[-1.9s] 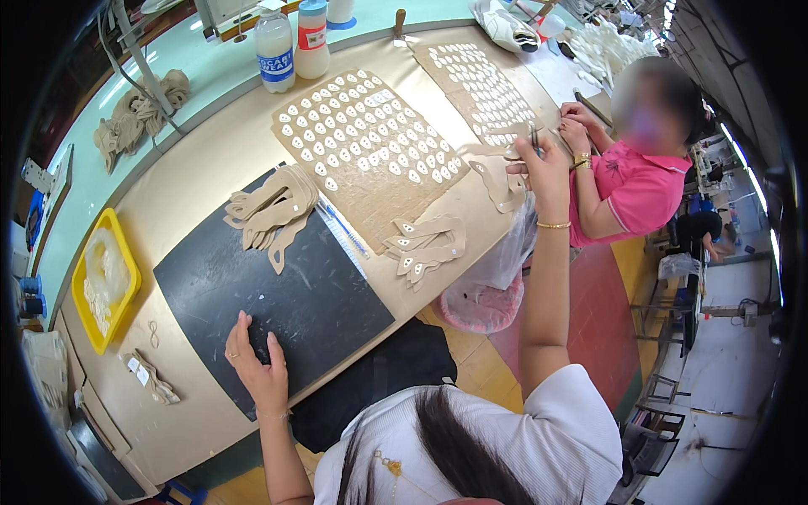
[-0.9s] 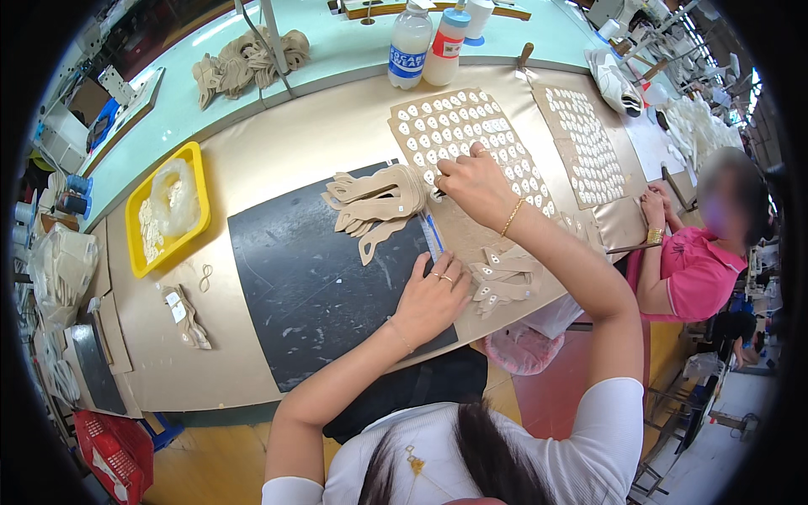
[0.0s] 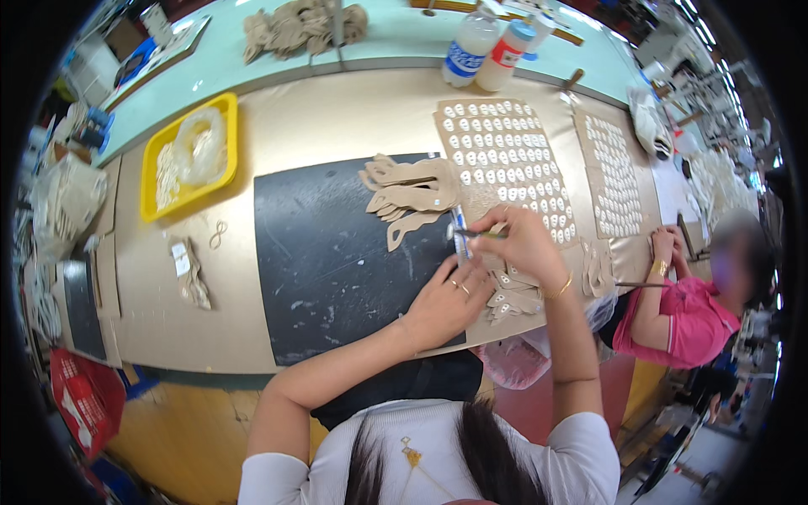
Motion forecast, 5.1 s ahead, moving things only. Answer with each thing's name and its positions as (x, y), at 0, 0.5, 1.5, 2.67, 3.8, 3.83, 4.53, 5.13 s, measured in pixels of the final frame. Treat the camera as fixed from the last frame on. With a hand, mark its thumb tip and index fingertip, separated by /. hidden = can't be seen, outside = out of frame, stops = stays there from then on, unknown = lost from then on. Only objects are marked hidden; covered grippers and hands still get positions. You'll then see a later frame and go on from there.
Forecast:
blue-handled thread snips: (482, 234) (370, 282) (406, 207) (378, 264) (378, 269) (378, 269) (385, 261) (382, 262)
small white two-hole tab: (451, 232) (357, 275) (358, 278) (362, 282) (366, 283) stops
wavy beige strap: hidden hidden (392, 205) (373, 280) (375, 284) (375, 284) (371, 274) (372, 274)
left hand: (477, 309)/(489, 284) (350, 312)/(351, 286) (343, 305)/(340, 286) (353, 320)/(352, 293) (353, 320)/(357, 287) (353, 320)/(357, 288) (356, 306)/(356, 286) (357, 308)/(358, 283)
right hand: (470, 245)/(472, 231) (370, 293)/(376, 278) (405, 215)/(398, 200) (365, 272)/(377, 269) (369, 274)/(378, 271) (370, 275)/(379, 272) (376, 274)/(387, 267) (376, 273)/(386, 268)

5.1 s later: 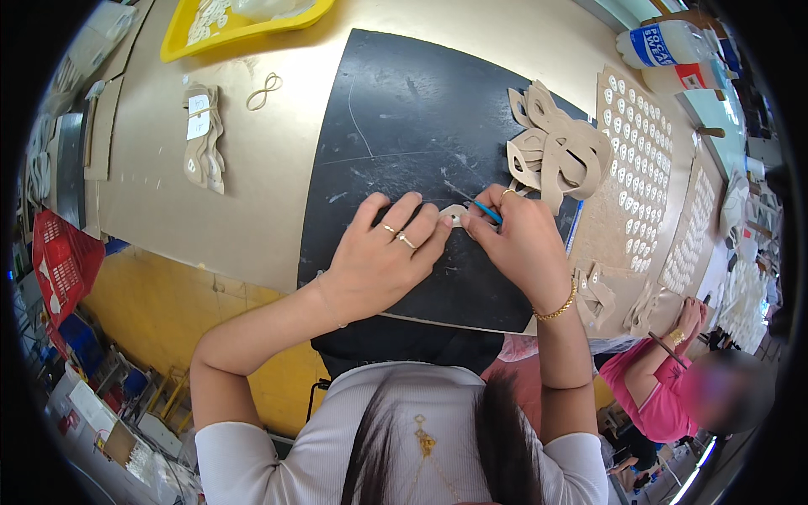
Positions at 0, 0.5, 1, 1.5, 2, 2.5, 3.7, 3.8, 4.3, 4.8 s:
blue-handled thread snips: (481, 207) (478, 204) (470, 204) (469, 204) (481, 202) (478, 200) (460, 275) (460, 275) (460, 275) (565, 246)
wavy beige strap: (462, 216) (457, 213) (452, 217) (451, 217) (462, 220) (463, 222) (493, 205) (493, 205) (495, 195) (494, 196)
left hand: (426, 249)/(442, 221) (418, 242)/(427, 217) (424, 220)/(420, 213) (420, 247)/(435, 217) (431, 240)/(440, 215) (430, 242)/(441, 215) (439, 205)/(439, 196) (437, 206)/(437, 195) (437, 206)/(439, 189) (447, 202)/(454, 181)
right hand: (467, 217)/(479, 214) (461, 214)/(478, 209) (465, 216)/(473, 212) (460, 215)/(475, 212) (459, 210)/(477, 200) (457, 209)/(474, 198) (484, 258)/(457, 225) (481, 259)/(456, 225) (477, 245)/(460, 214) (542, 225)/(556, 204)

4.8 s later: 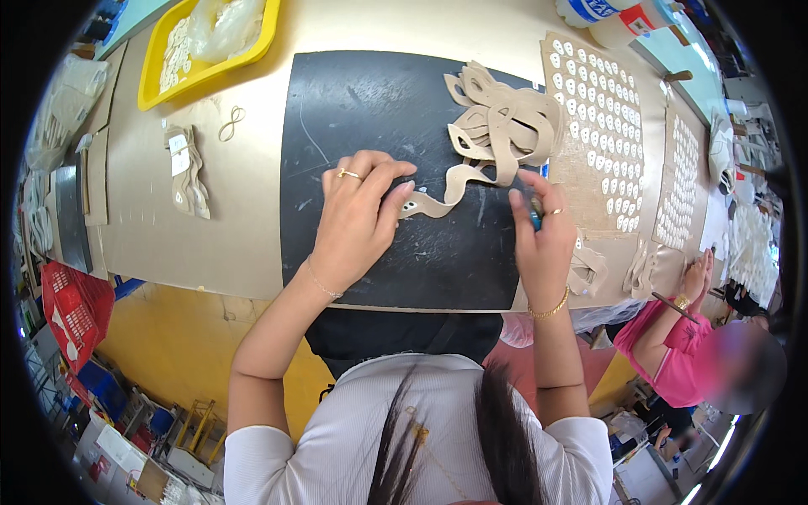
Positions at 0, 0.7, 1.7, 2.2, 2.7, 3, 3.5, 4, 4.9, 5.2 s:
blue-handled thread snips: (534, 215) (521, 181) (507, 190) (497, 216) (661, 258) (678, 278) (634, 289) (597, 164) (593, 160) (596, 170)
small white two-hole tab: (410, 205) hidden (411, 203) (424, 259) hidden hidden hidden hidden hidden hidden
wavy beige strap: (457, 181) (478, 177) (469, 196) (466, 216) (621, 243) (640, 264) (640, 264) hidden hidden hidden
left hand: (408, 193)/(410, 172) (479, 219)/(476, 186) (402, 236)/(402, 201) (403, 269)/(422, 248) (379, 242)/(394, 221) (376, 238)/(393, 216) (378, 235)/(399, 216) (439, 250)/(459, 234) (528, 260)/(545, 242) (533, 264)/(550, 246)
right hand: (508, 199)/(517, 175) (491, 181)/(498, 167) (487, 192)/(490, 182) (472, 209)/(479, 201) (648, 248)/(645, 242) (671, 265)/(669, 267) (630, 275)/(624, 273) (599, 173)/(602, 160) (589, 167)/(591, 159) (589, 182)/(592, 168)

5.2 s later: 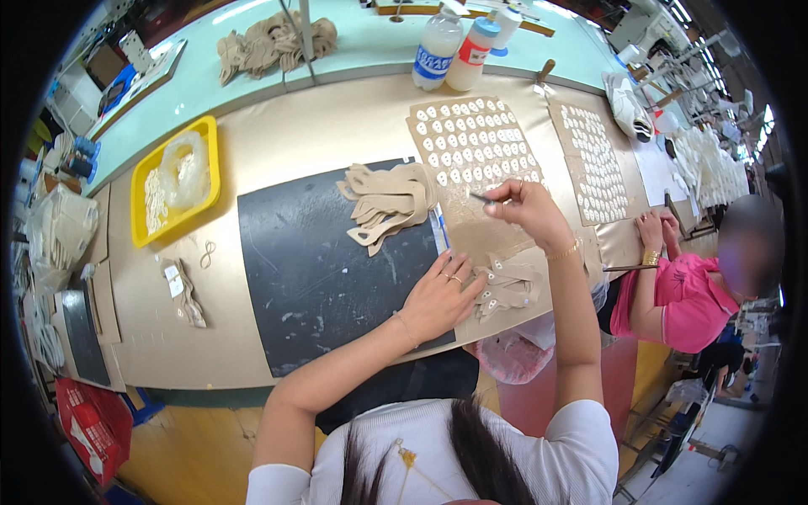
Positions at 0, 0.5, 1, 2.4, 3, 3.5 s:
blue-handled thread snips: (485, 198) (372, 293) (395, 289) (392, 277) (383, 280) (381, 277)
small white two-hole tab: (468, 192) (352, 283) stops
left hand: (472, 299)/(478, 278) (347, 317)/(339, 301) (348, 287)/(331, 262) (352, 308)/(345, 298) (346, 317)/(342, 299) (350, 324)/(349, 298)
right hand: (485, 211)/(486, 198) (369, 300)/(373, 285) (384, 293)/(386, 272) (368, 284)/(372, 279) stops

